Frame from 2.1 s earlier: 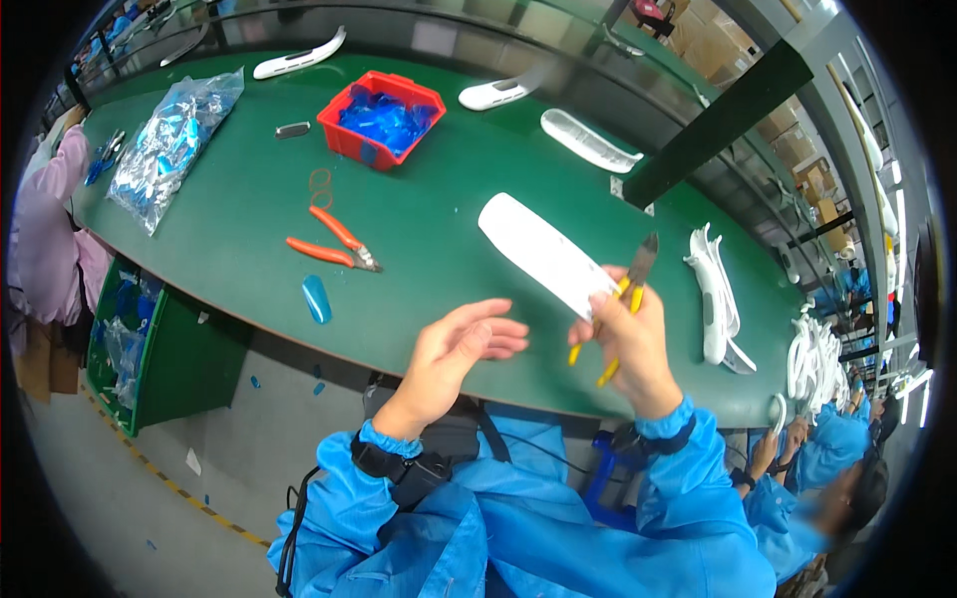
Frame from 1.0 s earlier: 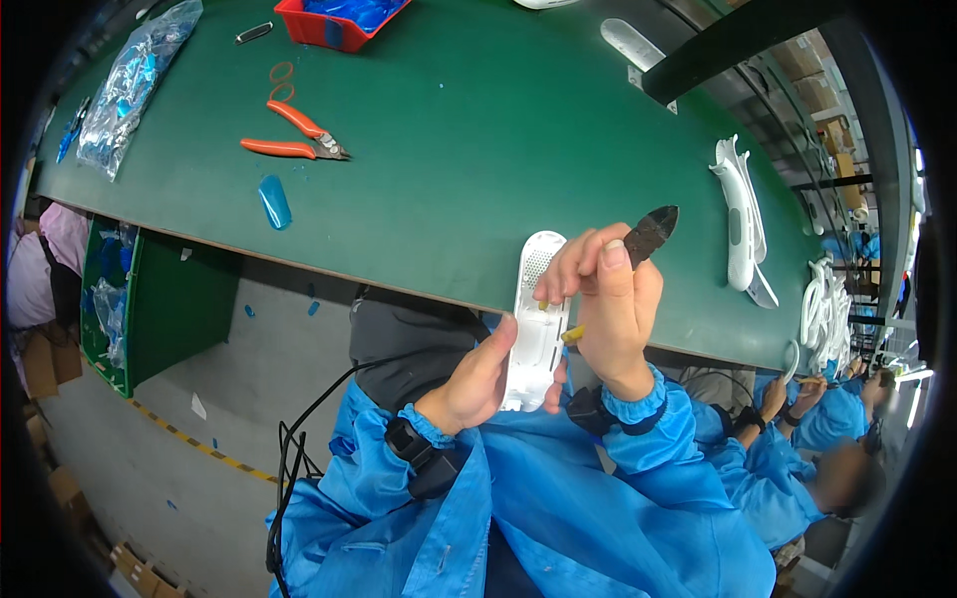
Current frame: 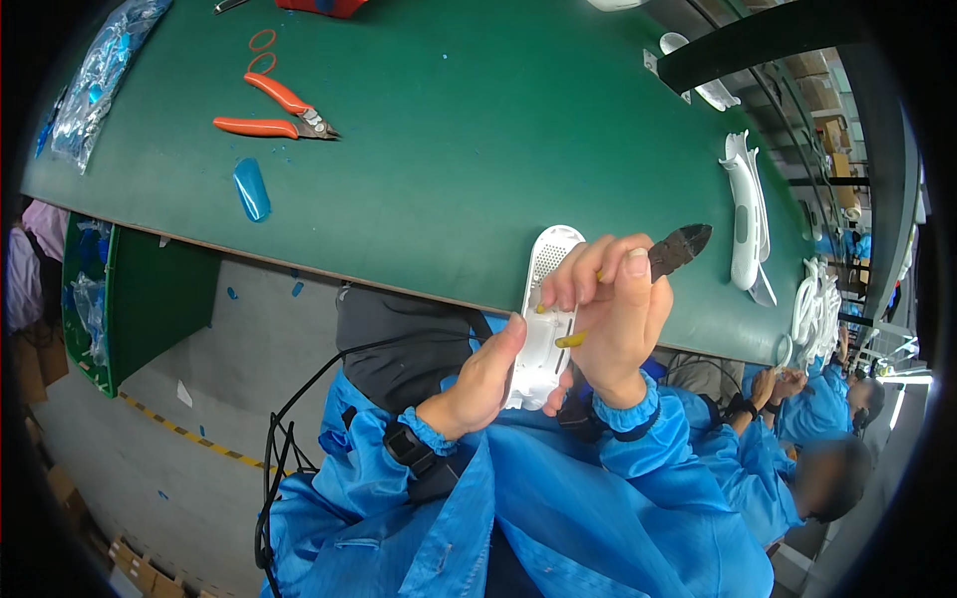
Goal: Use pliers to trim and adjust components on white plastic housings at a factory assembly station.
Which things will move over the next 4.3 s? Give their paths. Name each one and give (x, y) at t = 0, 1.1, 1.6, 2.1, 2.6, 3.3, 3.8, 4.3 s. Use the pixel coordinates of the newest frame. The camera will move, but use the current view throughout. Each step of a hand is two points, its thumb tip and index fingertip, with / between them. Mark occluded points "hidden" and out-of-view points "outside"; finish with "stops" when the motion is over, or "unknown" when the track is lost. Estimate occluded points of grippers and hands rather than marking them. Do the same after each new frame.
yellow-handled cutting pliers: (658, 260) (641, 272) (665, 275) (678, 280) (667, 285) (668, 295) (674, 270) (657, 244)
left hand: (509, 310)/(570, 331) (508, 311)/(568, 338) (509, 311)/(571, 344) (513, 315)/(570, 356) (516, 318)/(572, 355) (514, 317)/(569, 363) (513, 312)/(570, 336) (534, 401)/(541, 374)
right hand: (639, 251)/(606, 270) (607, 260)/(586, 281) (642, 264)/(613, 280) (656, 266)/(625, 284) (642, 275)/(613, 285) (640, 281)/(612, 292) (649, 253)/(621, 261) (638, 231)/(608, 248)

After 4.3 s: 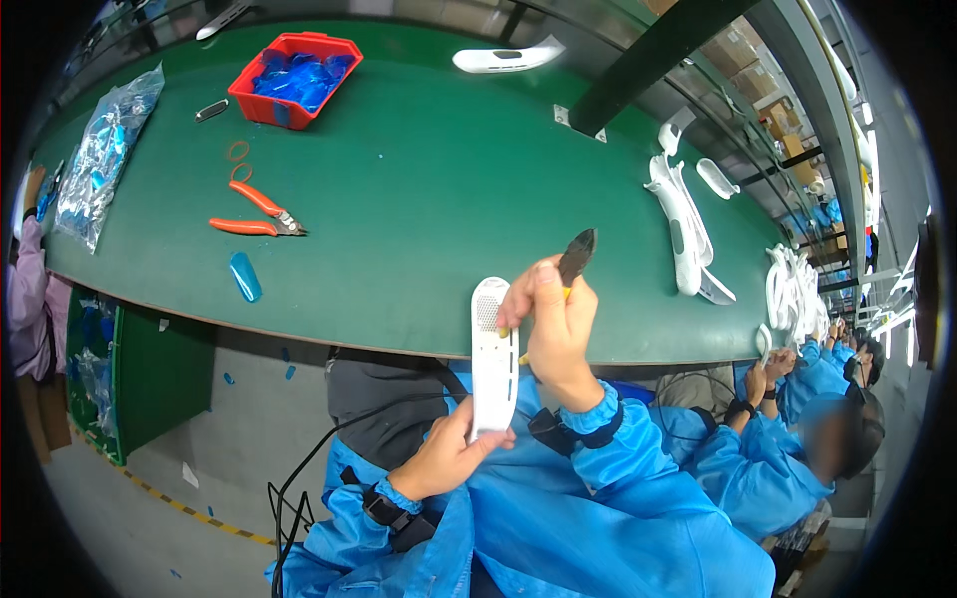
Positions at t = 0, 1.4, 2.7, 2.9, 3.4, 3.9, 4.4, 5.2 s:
yellow-handled cutting pliers: (568, 271) (575, 345) (569, 327) (566, 328) (563, 298) (567, 310) (556, 329) (583, 292)
curved white plastic housing: (495, 360) (492, 313) (494, 312) (493, 318) (493, 317) (494, 314) (495, 318) (486, 299)
left hand: (501, 429)/(506, 406) (502, 378)/(505, 364) (501, 378)/(506, 365) (500, 377)/(505, 365) (504, 381)/(516, 378) (502, 381)/(515, 377) (501, 382)/(510, 380) (501, 375)/(512, 365)
right hand: (547, 264)/(529, 284) (547, 336)/(533, 348) (544, 325)/(530, 337) (539, 322)/(524, 337) (541, 292)/(524, 318) (540, 305)/(523, 323) (530, 319)/(512, 333) (540, 312)/(549, 300)

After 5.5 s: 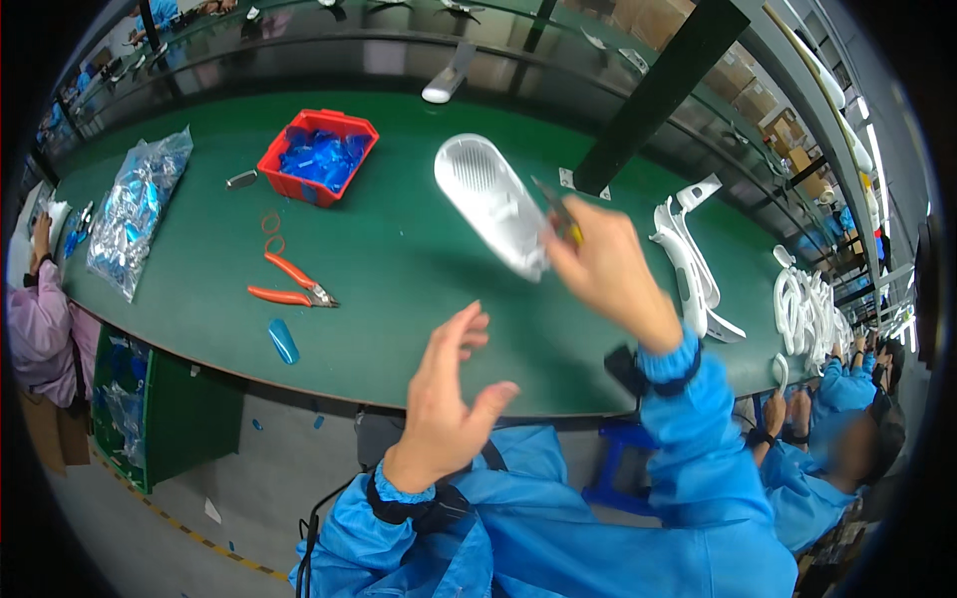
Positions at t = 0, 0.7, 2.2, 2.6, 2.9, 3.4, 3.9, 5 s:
yellow-handled cutting pliers: (562, 214) (656, 179) (733, 209) (725, 201) (725, 209) (774, 207) (711, 274) (604, 310)
curved white plastic housing: (495, 206) (623, 136) stops
curved white plastic housing: (698, 191) (698, 191) (731, 218) (749, 233) (751, 242) (748, 176) (657, 355) (519, 412)
left hand: (514, 379)/(471, 306) (456, 353)/(457, 335) (481, 387)/(438, 329) (462, 378)/(429, 338) (461, 383)/(431, 344) (481, 385)/(439, 329) (457, 467)/(467, 441) (480, 405)/(548, 423)
right hand: (549, 237)/(567, 229) (648, 186)/(655, 182) (720, 212)/(731, 213) (721, 209)/(729, 207) (724, 215)/(730, 215) (780, 179)/(773, 193) (702, 268)/(682, 267) (602, 318)/(568, 306)

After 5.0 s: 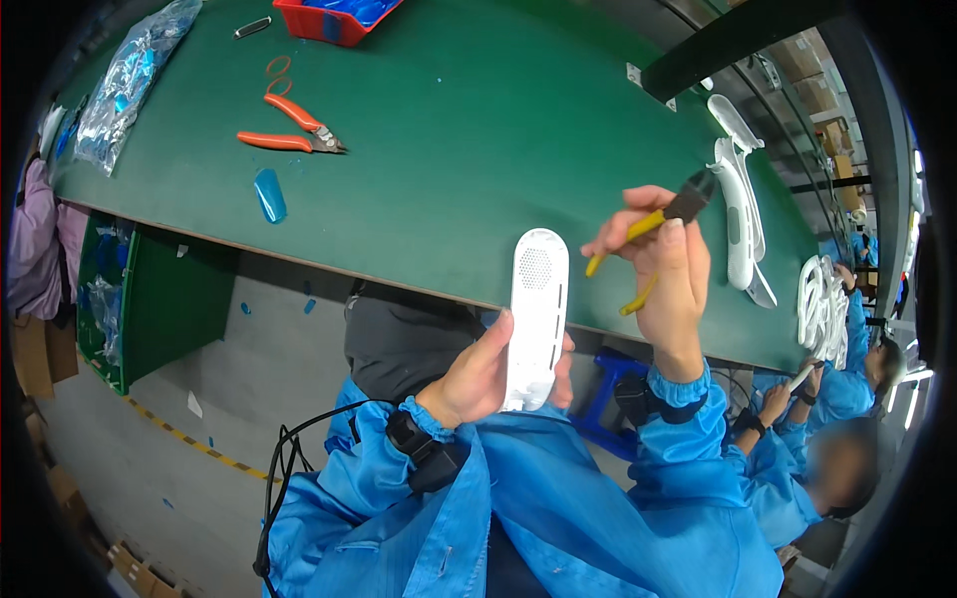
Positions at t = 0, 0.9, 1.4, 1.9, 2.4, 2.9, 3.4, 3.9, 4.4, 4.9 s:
yellow-handled cutting pliers: (674, 211) (617, 245) (607, 253) (624, 260) (646, 254) (631, 268) (642, 272) (625, 247) (624, 229) (601, 216)
left hand: (497, 303)/(572, 338) (498, 308)/(564, 339) (498, 307)/(566, 333) (498, 309)/(564, 338) (499, 309)/(561, 342) (501, 312)/(562, 346) (503, 312)/(561, 356) unknown
right hand: (674, 218)/(628, 197) (592, 242)/(566, 263) (577, 250)/(559, 267) (595, 254)/(570, 266) (623, 252)/(591, 266) (604, 260)/(583, 267) (615, 268)/(590, 275) (605, 240)/(582, 256) (596, 223)/(573, 245) (575, 216)/(560, 240)

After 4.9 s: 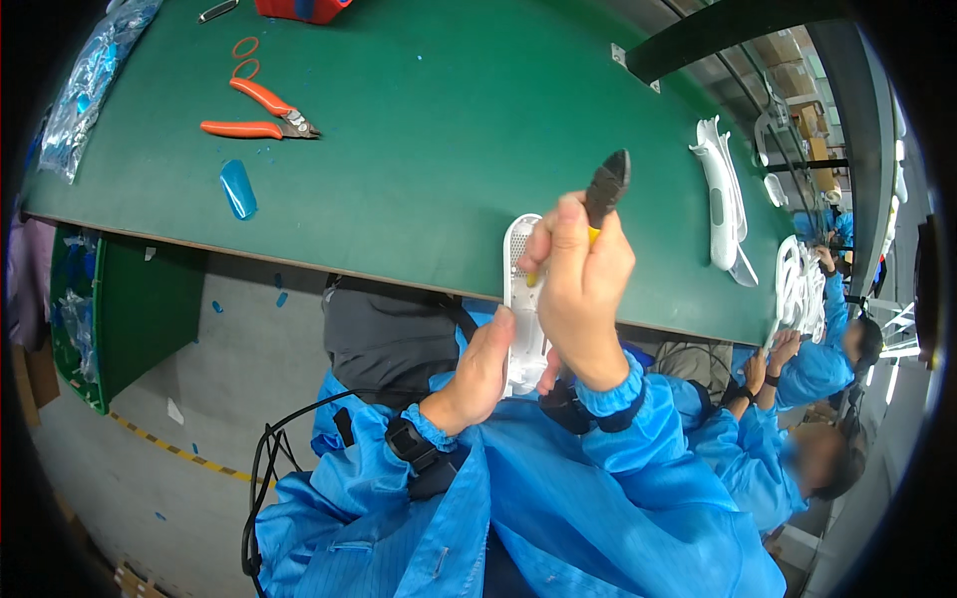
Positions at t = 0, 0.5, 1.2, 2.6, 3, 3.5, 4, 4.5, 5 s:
yellow-handled cutting pliers: (598, 205) (654, 245) (659, 216) (612, 262) (651, 253) (622, 247) (633, 278) (624, 283) (677, 174)
curved white plastic housing: (525, 306) (532, 313) (535, 275) (534, 264) (533, 265) (530, 262) (536, 265) (580, 247) (716, 132)
left hand: (494, 305)/(555, 346) (490, 298)/(556, 319) (518, 335)/(522, 322) (520, 330)/(525, 313) (527, 329)/(537, 324) (526, 332)/(536, 327) (523, 334)/(531, 323) (534, 349)/(532, 280) (563, 323)/(562, 236)
right hand: (572, 205)/(554, 228) (610, 231)/(586, 242) (638, 208)/(610, 223) (594, 262)/(571, 274) (625, 243)/(595, 255) (599, 240)/(572, 256) (584, 271)/(559, 273) (583, 317)/(588, 263) (629, 199)/(622, 151)

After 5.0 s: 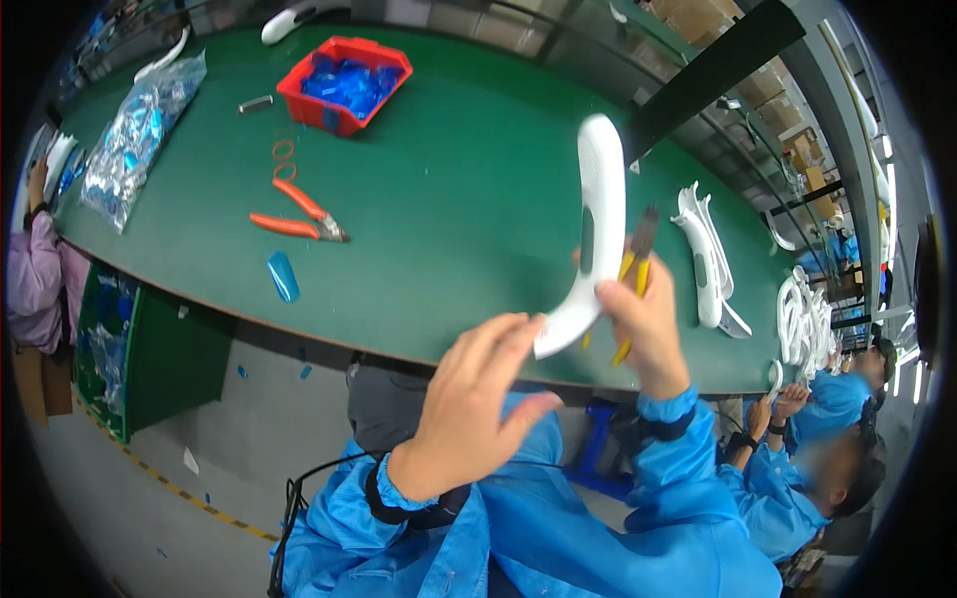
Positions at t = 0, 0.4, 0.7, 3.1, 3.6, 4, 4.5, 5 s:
yellow-handled cutting pliers: (639, 253) (645, 165) (645, 119) (588, 298) (548, 353) (602, 275) (569, 313) (576, 308)
curved white plastic housing: (600, 239) (543, 76) (694, 160) stops
curved white plastic housing: (572, 136) (572, 136) (572, 136) (536, 313) (543, 389) (529, 371) (525, 367) (517, 356)
left hand: (545, 387)/(538, 317) (477, 305)/(481, 272) (464, 311)/(467, 281) unknown
right hand: (595, 282)/(594, 238) (554, 108)/(566, 78) (635, 125)/(644, 121) (593, 297)/(586, 289) (541, 348)/(535, 339) (597, 276)/(575, 283) (552, 318)/(537, 335) (561, 308)/(542, 329)

